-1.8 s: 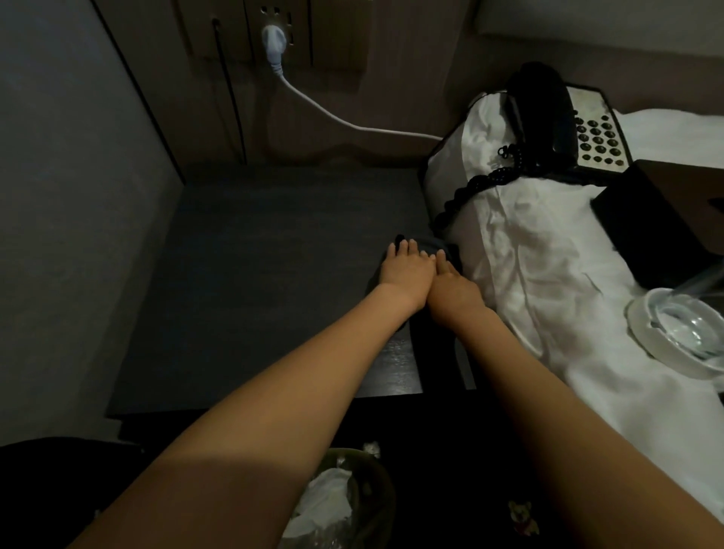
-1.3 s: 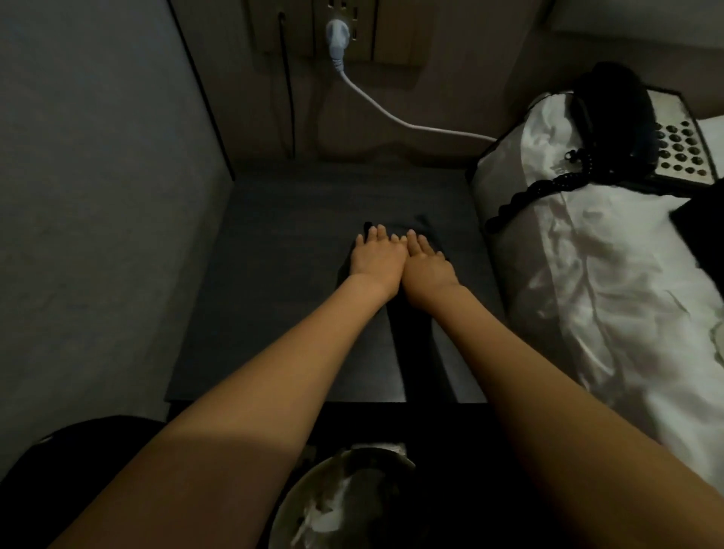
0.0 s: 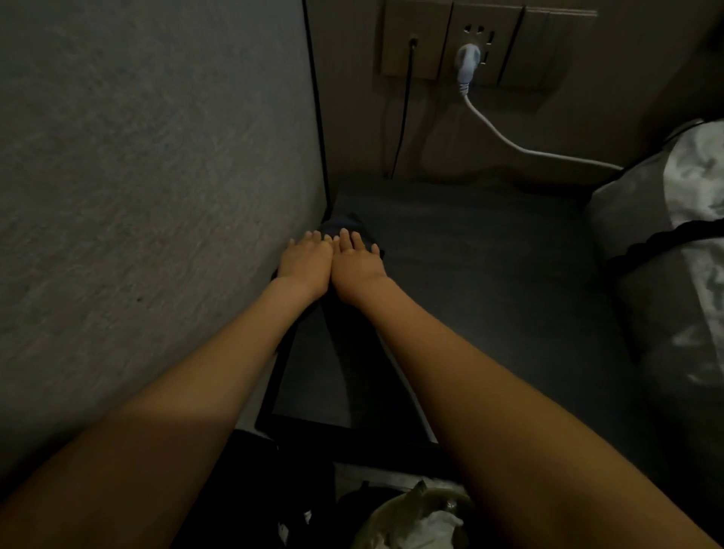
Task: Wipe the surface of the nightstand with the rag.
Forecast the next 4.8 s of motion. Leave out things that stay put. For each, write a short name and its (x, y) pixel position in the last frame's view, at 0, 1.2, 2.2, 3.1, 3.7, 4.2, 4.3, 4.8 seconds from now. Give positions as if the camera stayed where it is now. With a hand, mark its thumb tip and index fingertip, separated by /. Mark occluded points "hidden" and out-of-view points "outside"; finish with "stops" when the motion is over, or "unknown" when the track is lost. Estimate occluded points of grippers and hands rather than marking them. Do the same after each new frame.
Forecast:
dark gray rag: (342, 235) (526, 249) (558, 232) (366, 208) (358, 183) (394, 187) (413, 189) (510, 197)
left hand: (322, 262)/(326, 233) (511, 268)/(516, 235) (541, 259)/(556, 223) (349, 230)/(353, 197) (340, 210)/(345, 176) (377, 216)/(384, 177) (396, 218)/(403, 179) (493, 226)/(502, 187)
right hand: (340, 278)/(337, 232) (526, 293)/(531, 243) (556, 274)/(564, 229) (362, 246)/(364, 202) (357, 218)/(354, 178) (397, 217)/(394, 178) (414, 218)/(413, 180) (508, 225)/(510, 190)

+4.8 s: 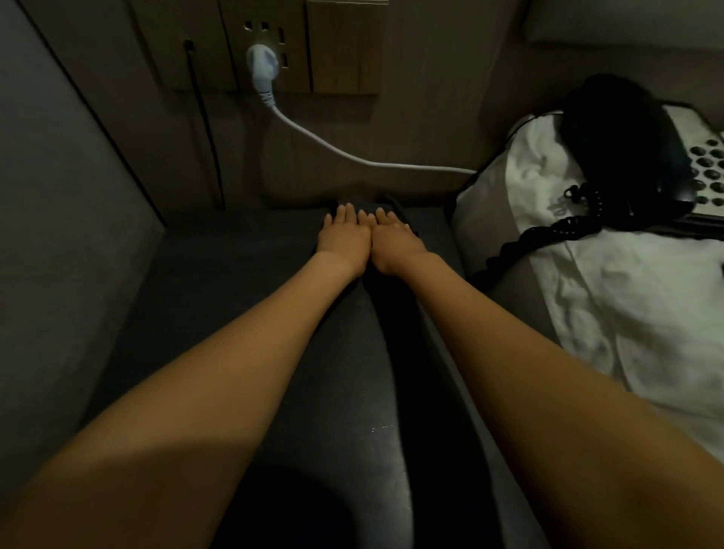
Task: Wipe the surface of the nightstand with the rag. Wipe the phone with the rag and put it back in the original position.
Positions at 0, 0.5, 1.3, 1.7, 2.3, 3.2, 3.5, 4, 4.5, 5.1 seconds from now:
dark gray rag: (369, 215) (430, 224) (459, 353) (453, 322) (485, 304) (405, 374) (380, 369) (423, 271) (356, 297) (283, 317)
black corded phone with cream keypad: (656, 161) (656, 161) (656, 161) (656, 161) (663, 165) (415, 192) (298, 264) (302, 353) (309, 360) (241, 292)
left hand: (356, 251)/(360, 205) (411, 267)/(426, 216) (445, 382)/(461, 333) (433, 249)/(443, 244) (640, 115)/(605, 156) (387, 163)/(404, 179) (251, 232)/(277, 251) (234, 315)/(283, 328) (271, 329)/(293, 326) (181, 262)/(231, 271)
right hand: (372, 246)/(369, 206) (434, 262)/(435, 220) (474, 377)/(466, 346) (474, 336)/(476, 354) (522, 291)/(485, 277) (418, 334)/(411, 347) (403, 331)/(391, 332) (417, 290)/(402, 295) (315, 320)/(313, 264) (248, 396)/(237, 324)

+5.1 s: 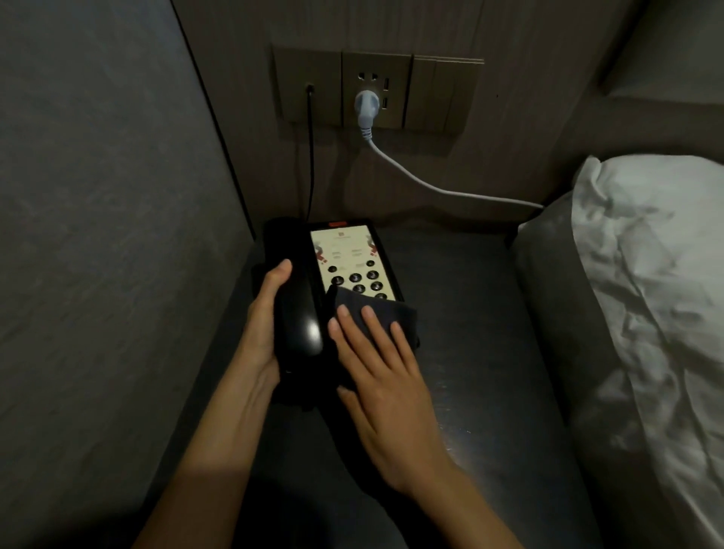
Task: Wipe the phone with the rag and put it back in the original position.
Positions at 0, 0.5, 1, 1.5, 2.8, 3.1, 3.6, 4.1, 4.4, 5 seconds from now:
dark gray rag: (373, 319) (425, 290) (457, 274) (381, 295) (297, 311) (288, 318) (345, 330) (329, 326) (323, 320) (336, 318)
black corded phone with cream keypad: (330, 294) (384, 330) (393, 328) (324, 300) (323, 286) (298, 271) (271, 264) (271, 262) (278, 256) (280, 253)
left hand: (297, 264)/(325, 275) (371, 300)/(374, 301) (367, 297)/(371, 300) (292, 267)/(316, 276) (287, 259)/(312, 286) (260, 242)/(280, 254) (238, 231)/(259, 250) (236, 230)/(251, 245) (239, 225)/(255, 241) (249, 292)/(227, 276)
right hand: (340, 382)/(336, 320) (396, 317)/(398, 265) (442, 294)/(452, 261) (373, 318)/(388, 272) (284, 359)/(259, 322) (290, 348)/(262, 321) (366, 308)/(345, 305) (351, 308)/(327, 302) (347, 306)/(325, 297) (364, 305)/(338, 297)

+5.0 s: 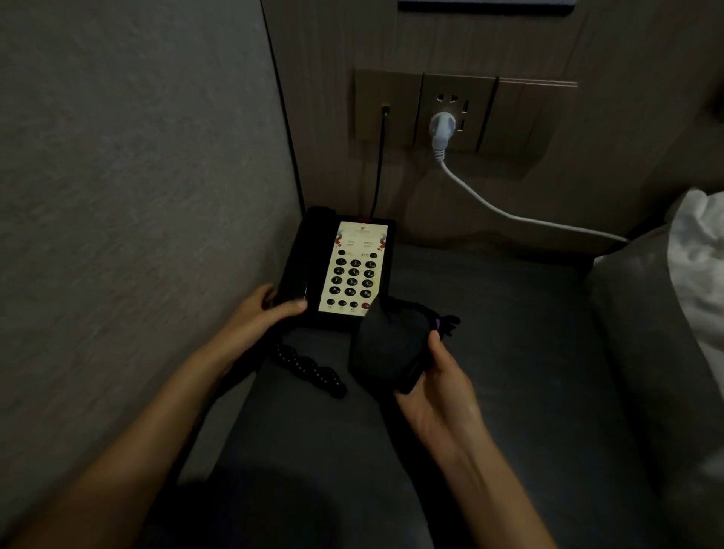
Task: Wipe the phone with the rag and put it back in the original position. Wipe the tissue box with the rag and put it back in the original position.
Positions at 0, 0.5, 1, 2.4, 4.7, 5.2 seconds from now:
dark gray rag: (394, 342) (401, 353) (433, 368) (578, 460) hidden hidden
brown tissue box: hidden hidden outside outside (540, 355) (556, 382)
left hand: (309, 306)/(286, 287) (308, 333)/(291, 283) (463, 388)/(454, 357) (549, 429)/(594, 433) (452, 389)/(424, 340) (427, 379)/(415, 331)
right hand: (425, 332)/(397, 320) (433, 339)/(401, 328) (477, 372)/(431, 355) outside (525, 377)/(517, 349) unknown

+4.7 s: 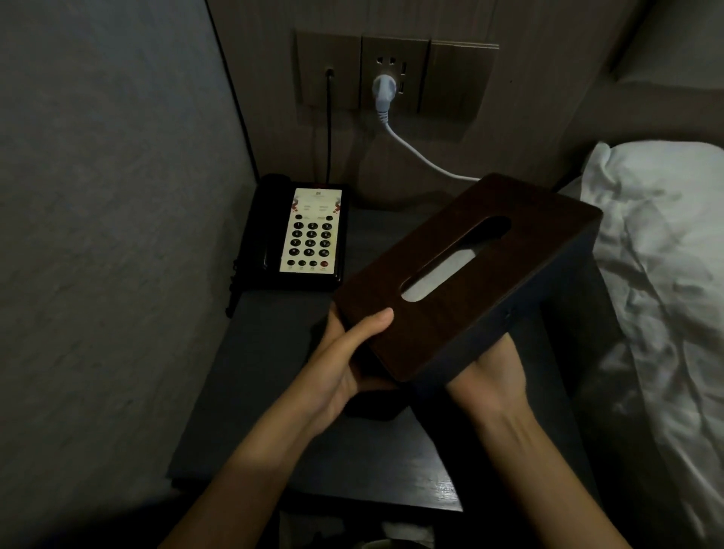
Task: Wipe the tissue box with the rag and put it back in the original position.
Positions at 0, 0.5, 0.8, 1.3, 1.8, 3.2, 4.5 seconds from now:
dark gray rag: hidden hidden hidden (393, 344) (508, 289) (479, 284) (568, 297)
brown tissue box: (466, 277) (475, 294) (462, 283) (385, 261) (380, 274) (380, 273) (451, 304)
left hand: (396, 312)/(375, 282) (375, 308)/(365, 273) (358, 293)/(355, 262) (295, 261)/(281, 238) (285, 264)/(283, 239) (360, 279)/(329, 241) (390, 311)/(370, 289)

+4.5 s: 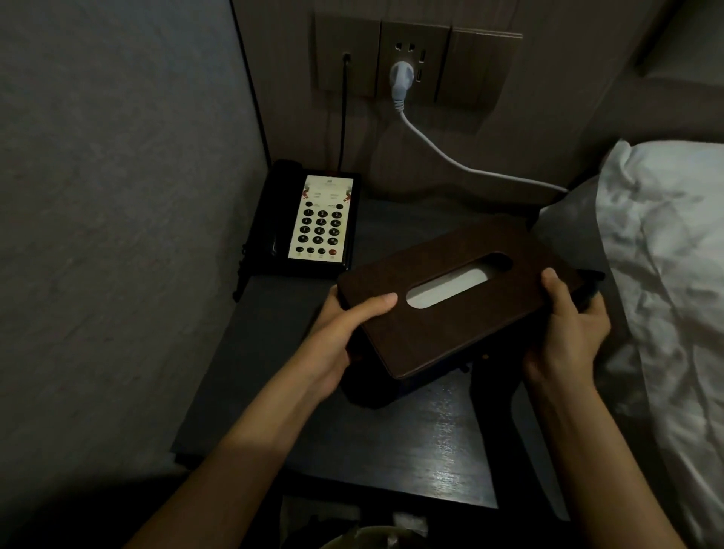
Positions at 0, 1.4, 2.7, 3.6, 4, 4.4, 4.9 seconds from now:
dark gray rag: (577, 297) (508, 286) hidden hidden (555, 300) (502, 284) (446, 278)
brown tissue box: (458, 297) (399, 275) (492, 298) (422, 281) (419, 292) (433, 309) (431, 302)
left hand: (397, 301)/(377, 279) (364, 265)/(294, 237) (410, 305)/(398, 280) (329, 263)/(352, 262) (327, 263)/(352, 267) (345, 275)/(367, 281) (319, 247)/(361, 259)
right hand: (546, 270)/(556, 267) (489, 275)/(481, 263) (569, 270)/(580, 269) (522, 266)/(507, 268) (565, 280)/(551, 268) (504, 281)/(515, 252) (405, 279)/(409, 236)

